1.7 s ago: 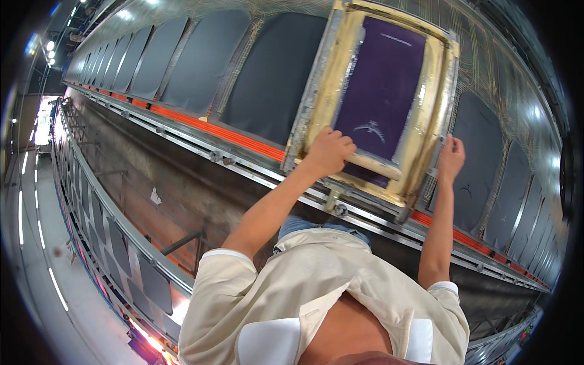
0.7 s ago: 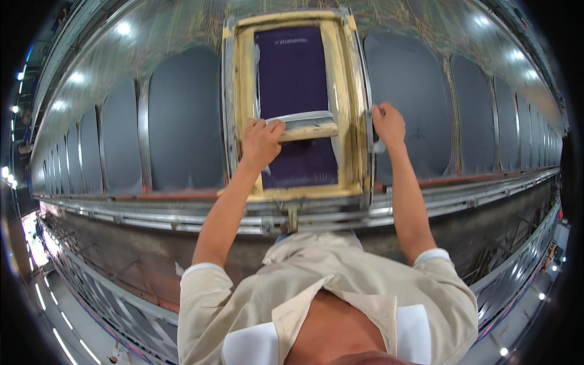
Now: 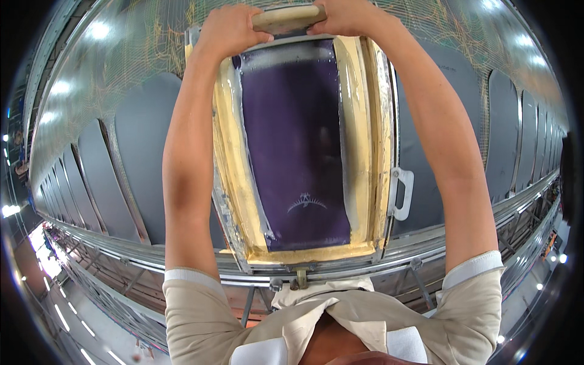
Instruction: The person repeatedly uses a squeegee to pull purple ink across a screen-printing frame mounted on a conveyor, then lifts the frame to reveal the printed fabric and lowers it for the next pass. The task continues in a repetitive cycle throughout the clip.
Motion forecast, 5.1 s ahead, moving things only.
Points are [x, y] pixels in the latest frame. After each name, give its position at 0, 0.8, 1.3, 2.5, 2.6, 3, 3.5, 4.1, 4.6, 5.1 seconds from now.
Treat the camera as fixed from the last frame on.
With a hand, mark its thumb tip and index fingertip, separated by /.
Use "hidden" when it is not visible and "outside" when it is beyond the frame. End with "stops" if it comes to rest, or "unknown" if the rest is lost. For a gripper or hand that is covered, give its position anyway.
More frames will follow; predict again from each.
screen-printing frame with purple mesh: [296, 146] [296, 146] [296, 146] [296, 146] [296, 138] [279, 146] [170, 163] [171, 174] stops
wooden-handled squeegee: [287, 18] [312, 228] [289, 44] [312, 232] [313, 235] [295, 246] [196, 258] [158, 151] [148, 116] [191, 227]
left hand: [269, 38]/[261, 19] [291, 230]/[292, 225] [265, 63]/[261, 51] [292, 238]/[292, 229] [292, 240]/[292, 230] [269, 251]/[270, 241] [184, 261]/[182, 255] [142, 158]/[143, 150] [141, 129]/[137, 118] [179, 214]/[192, 217]
right hand: [314, 31]/[320, 19] [330, 228]/[335, 217] [313, 59]/[322, 43] [365, 197]/[376, 176] [401, 155]/[409, 145] [403, 154]/[401, 154] [244, 167]/[251, 169] [279, 215]/[289, 203] [322, 258]/[325, 252] [314, 251]/[319, 247]

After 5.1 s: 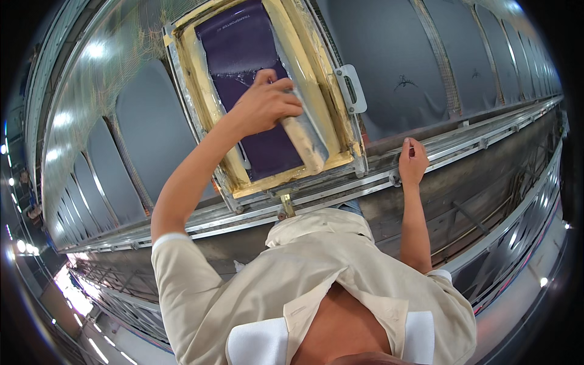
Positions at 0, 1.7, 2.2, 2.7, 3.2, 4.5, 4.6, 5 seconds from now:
screen-printing frame with purple mesh: [255, 87] [255, 87] [255, 87] [255, 87] [255, 87] [162, 129] [161, 130] [174, 127]
wooden-handled squeegee: [294, 126] [277, 112] [267, 96] [229, 0] [269, 93] [186, 204] [188, 211] [172, 177]
left hand: [277, 116]/[297, 110] [255, 122]/[255, 113] [249, 107]/[245, 102] [217, 17]/[210, 9] [250, 107]/[250, 100] [177, 214]/[174, 206] [179, 218]/[175, 212] [161, 184]/[160, 178]
right hand: [408, 141]/[408, 139] [304, 107]/[302, 99] [294, 86]/[295, 79] [256, 6]/outside [295, 92]/[296, 83] [214, 102]/[222, 100] [211, 103]/[219, 101] [219, 107]/[226, 104]

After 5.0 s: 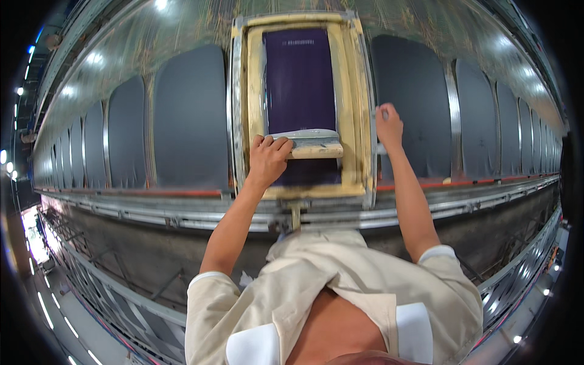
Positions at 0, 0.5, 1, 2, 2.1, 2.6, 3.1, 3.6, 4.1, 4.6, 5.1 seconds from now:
screen-printing frame with purple mesh: [301, 103] [302, 104] [302, 104] [302, 104] [302, 104] [302, 104] [302, 104] [307, 101] [222, 108] [207, 110] [197, 116]
wooden-handled squeegee: [306, 150] [304, 29] [302, 33] [302, 44] [302, 25] [302, 24] [311, 160] [315, 169] [220, 174] [199, 193] [195, 76]
left hand: [280, 152]/[289, 144] [287, 37]/[282, 31] [289, 44]/[285, 34] [287, 52]/[282, 46] [288, 34]/[283, 26] [287, 30]/[282, 22] [294, 161]/[295, 154] [290, 174]/[293, 165] [209, 182]/[207, 172] [185, 192]/[185, 187] [181, 84]/[183, 77]
right hand: [376, 108]/[379, 110] [320, 36]/[322, 27] [318, 44]/[321, 35] [318, 53]/[322, 43] [318, 35]/[321, 26] [318, 31]/[321, 22] [329, 162]/[332, 152] [381, 105]/[386, 106] [288, 102]/[294, 104] [262, 105]/[269, 107] [215, 71]/[224, 58]

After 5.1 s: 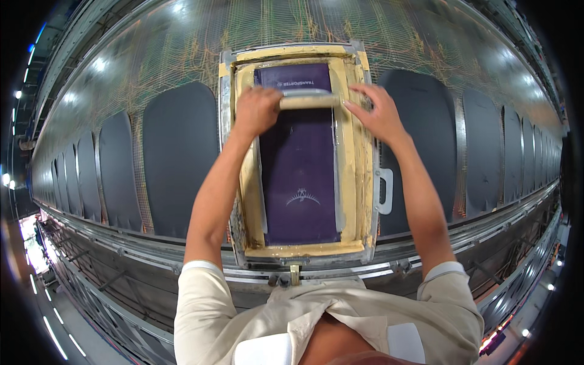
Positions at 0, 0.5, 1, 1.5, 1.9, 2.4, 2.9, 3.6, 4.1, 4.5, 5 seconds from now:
screen-printing frame with purple mesh: [297, 153] [297, 153] [297, 153] [297, 153] [297, 153] [297, 153] [297, 153] [243, 149] [189, 156] [195, 159] [187, 163]
wooden-handled squeegee: [299, 101] [300, 52] [309, 160] [310, 187] [301, 51] [303, 93] [305, 223] [248, 226] [195, 246] [183, 172] [181, 75]
left hand: [274, 107]/[280, 99] [285, 65]/[281, 54] [291, 169]/[288, 160] [290, 192]/[288, 184] [284, 66]/[279, 52] [286, 106]/[282, 92] [287, 227]/[287, 221] [233, 233]/[232, 223] [181, 247]/[180, 239] [168, 175]/[168, 169] [170, 90]/[169, 81]
right hand: [348, 107]/[353, 90] [319, 63]/[321, 54] [330, 165]/[332, 158] [332, 192]/[334, 181] [321, 66]/[322, 55] [324, 102]/[325, 92] [328, 221]/[334, 202] [333, 151]/[338, 151] [254, 155]/[262, 155] [253, 161]/[261, 157] [193, 81]/[198, 69]

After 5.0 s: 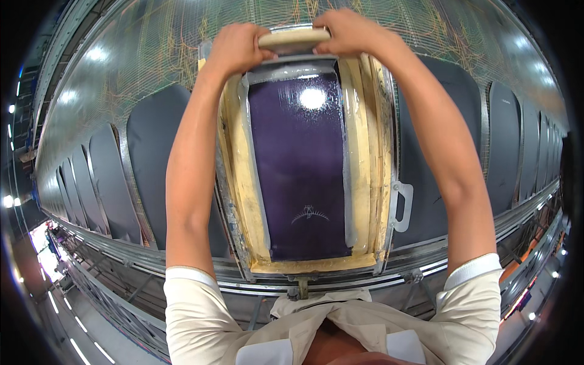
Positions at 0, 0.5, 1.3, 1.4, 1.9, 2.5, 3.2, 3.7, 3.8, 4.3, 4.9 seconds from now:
screen-printing frame with purple mesh: [300, 161] [300, 161] [300, 161] [300, 161] [300, 161] [300, 161] [259, 159] [180, 170] [183, 168] [181, 182] [181, 182]
wooden-handled squeegee: [292, 40] [296, 72] [304, 147] [293, 85] [290, 43] [314, 239] [279, 247] [202, 260] [205, 264] [170, 156] [160, 82]
left hand: [271, 60]/[265, 47] [279, 92]/[273, 75] [283, 160]/[277, 150] [274, 105]/[268, 92] [270, 62]/[264, 46] [295, 241]/[297, 235] [259, 250]/[260, 244] [189, 262]/[187, 256] [192, 264]/[191, 259] [157, 165]/[156, 155] [152, 102]/[150, 89]
right hand: [318, 53]/[319, 37] [322, 86]/[323, 70] [328, 155]/[334, 141] [318, 100]/[323, 83] [315, 56]/[319, 41] [334, 242]/[338, 226] [368, 163]/[373, 165] [248, 172]/[258, 170] [252, 171]/[263, 170] [202, 146]/[214, 133] [180, 87]/[184, 74]

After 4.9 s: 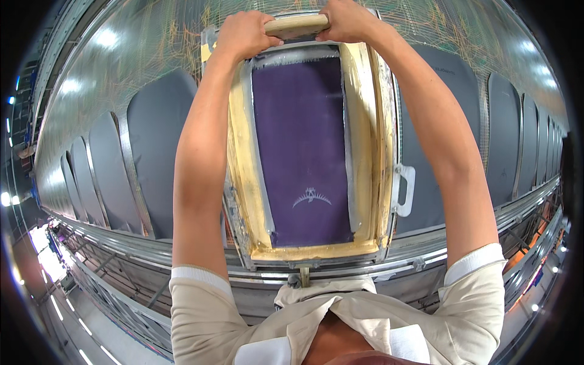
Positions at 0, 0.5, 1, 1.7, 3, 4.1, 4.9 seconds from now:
screen-printing frame with purple mesh: [302, 146] [302, 146] [302, 146] [302, 146] [213, 144] [187, 160] [187, 160]
wooden-handled squeegee: [296, 26] [320, 198] [313, 113] [303, 55] [234, 231] [160, 96] [163, 65]
left hand: [281, 44]/[273, 30] [298, 205]/[300, 199] [290, 127]/[288, 114] [284, 72]/[280, 59] [219, 236]/[220, 226] [151, 106]/[150, 97] [153, 83]/[151, 69]
right hand: [323, 38]/[326, 27] [341, 200]/[343, 188] [337, 125]/[345, 113] [327, 68]/[328, 53] [318, 149]/[324, 149] [287, 252]/[290, 244] [180, 68]/[186, 57]

